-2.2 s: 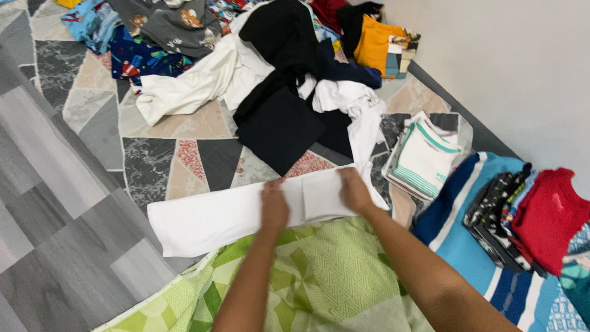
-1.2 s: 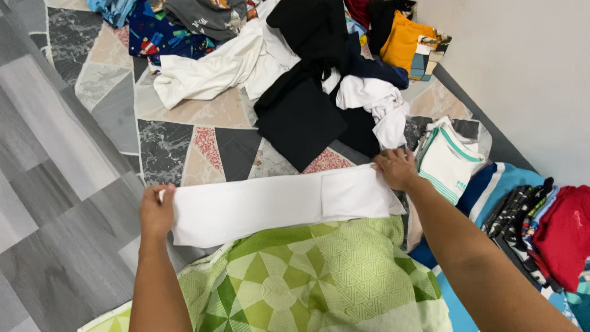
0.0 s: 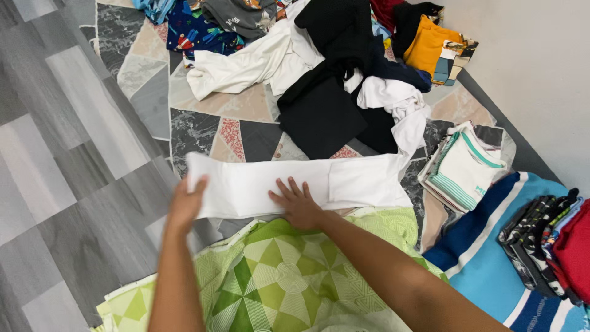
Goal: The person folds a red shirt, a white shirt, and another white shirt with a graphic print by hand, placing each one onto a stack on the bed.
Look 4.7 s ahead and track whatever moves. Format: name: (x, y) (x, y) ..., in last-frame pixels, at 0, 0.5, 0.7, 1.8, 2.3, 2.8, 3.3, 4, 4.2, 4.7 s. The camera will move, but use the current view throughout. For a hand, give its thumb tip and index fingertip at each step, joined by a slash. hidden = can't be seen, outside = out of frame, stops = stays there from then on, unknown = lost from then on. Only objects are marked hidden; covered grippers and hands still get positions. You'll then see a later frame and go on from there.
white shirt with black, red and yellow rectangular print: (297, 185) (327, 186) (327, 185) (318, 195) (327, 176) (315, 190) (314, 192) (335, 206) (407, 194) (483, 170)
left hand: (207, 178)/(198, 175) (258, 183)/(245, 179) (262, 188)/(246, 184) (286, 176)/(274, 180) (340, 198)/(347, 186) (290, 208)/(283, 206) (291, 213)/(278, 213) (321, 202)/(308, 196) (369, 235)/(357, 222) (403, 278)/(389, 254)
right hand: (280, 214)/(271, 192) (289, 186)/(298, 179) (286, 190)/(303, 169) (342, 184)/(344, 178) (348, 165)/(327, 172) (331, 205)/(343, 207) (322, 218)/(340, 213) (352, 214)/(340, 212) (429, 204)/(421, 191) (498, 185)/(491, 176)

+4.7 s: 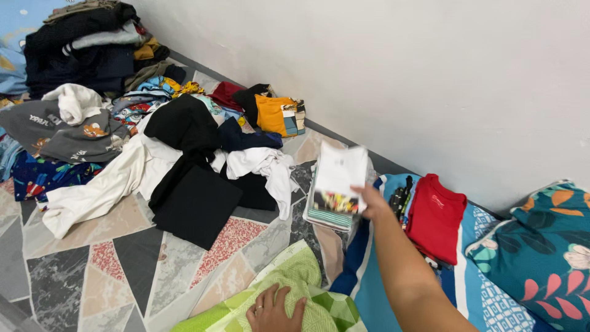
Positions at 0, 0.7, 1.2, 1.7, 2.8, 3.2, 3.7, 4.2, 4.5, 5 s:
white shirt with black, red and yellow rectangular print: (338, 179) (351, 194) stops
white shirt with brown and green tarsier print: (265, 170) (265, 170) (255, 173) outside (222, 245) (123, 207) (204, 303) outside (251, 304) (235, 272)
left hand: (303, 301)/(286, 285) (293, 299)/(281, 288) (288, 298)/(277, 289) (218, 331)/(194, 305) outside outside outside outside/(177, 331) outside/(135, 324) outside
right hand: (350, 186)/(347, 181) (285, 189)/(295, 164) (267, 192)/(276, 183) outside (395, 156)/(372, 149) (308, 179)/(304, 183) (235, 230)/(242, 238) outside (280, 281)/(262, 248) (344, 155)/(339, 135)

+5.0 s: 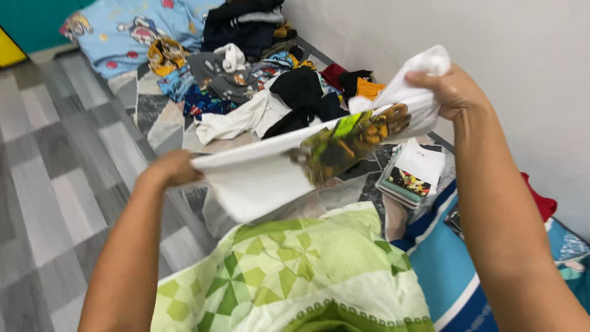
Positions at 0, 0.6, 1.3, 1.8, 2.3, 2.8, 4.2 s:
white shirt with brown and green tarsier print: (323, 148) (305, 158) (310, 131) (343, 165) (373, 147) (298, 157) (305, 180)
left hand: (205, 179)/(198, 170) (305, 129)/(295, 122) (199, 145)/(188, 149) (331, 208)/(304, 166) (330, 190)/(345, 189) (190, 128)/(206, 139) (314, 126)/(315, 136)
right hand: (412, 76)/(412, 68) (296, 139)/(295, 132) (412, 64)/(404, 70) (339, 141)/(331, 131) (436, 55)/(409, 43) (383, 109)/(376, 112) (341, 93)/(337, 98)

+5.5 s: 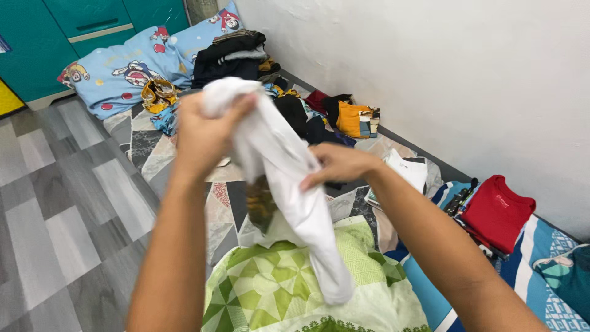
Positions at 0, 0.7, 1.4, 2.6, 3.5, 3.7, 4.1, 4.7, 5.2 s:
white shirt with brown and green tarsier print: (286, 184) (282, 159) (316, 145) (304, 151) (271, 186) (271, 185) (274, 192) (279, 189) (272, 188)
left hand: (251, 100)/(249, 96) (153, 115)/(173, 124) (286, 199)/(274, 179) (160, 142)/(170, 141) (211, 216)/(202, 219) (208, 211)/(202, 213) (230, 201)/(227, 196) (308, 170)/(309, 168) (303, 191)/(302, 190)
right hand: (305, 186)/(293, 163) (368, 61)/(364, 83) (320, 60)/(312, 63) (420, 75)/(420, 71) (355, 194)/(352, 193) (354, 194)/(352, 193) (345, 197)/(342, 194) (340, 197)/(336, 198) (335, 178)/(338, 181)

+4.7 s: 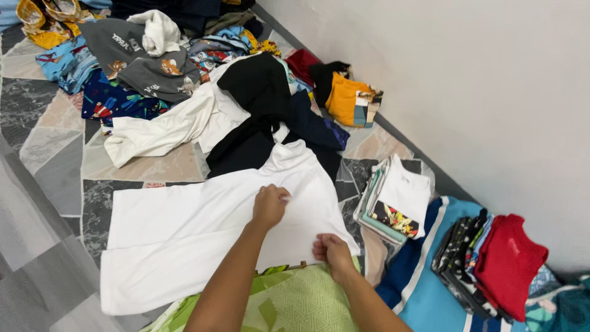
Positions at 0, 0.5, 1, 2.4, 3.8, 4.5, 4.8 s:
white shirt with brown and green tarsier print: (235, 226) (224, 229) (226, 226) (244, 223) (229, 259) (239, 254) (235, 253)
left hand: (283, 202)/(285, 197) (275, 237)/(272, 233) (277, 243)/(277, 232) (138, 198)/(126, 188) (279, 246)/(280, 236) (111, 254)/(93, 254) (114, 256)/(95, 268)
right hand: (325, 238)/(319, 239) (324, 216)/(325, 217) (323, 218)/(325, 221) (332, 169)/(336, 167) (325, 248)/(328, 232) (272, 256)/(282, 225) (267, 256)/(281, 223)

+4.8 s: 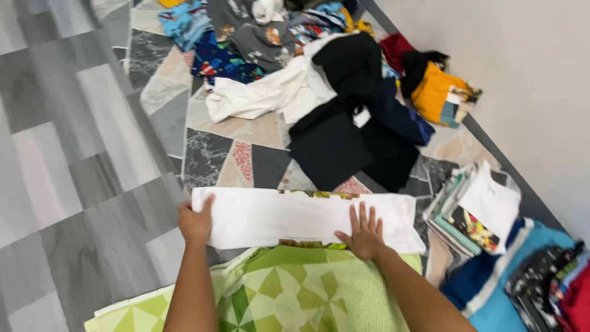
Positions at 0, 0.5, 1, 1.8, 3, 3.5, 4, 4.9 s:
white shirt with brown and green tarsier print: (307, 219) (326, 222) (335, 228) (340, 223) (322, 228) (361, 242) (403, 300) (487, 220)
left hand: (211, 196)/(195, 203) (254, 201)/(244, 191) (299, 220)/(295, 205) (270, 216)/(258, 213) (291, 220)/(272, 220) (368, 275)/(374, 257) (395, 281)/(385, 261) (425, 298)/(426, 292)
right hand: (336, 230)/(352, 203) (334, 234)/(351, 207) (333, 238)/(350, 211) (303, 231)/(305, 205) (358, 220)/(350, 218) (372, 217)/(349, 225) (430, 296)/(411, 281) (502, 226)/(503, 220)

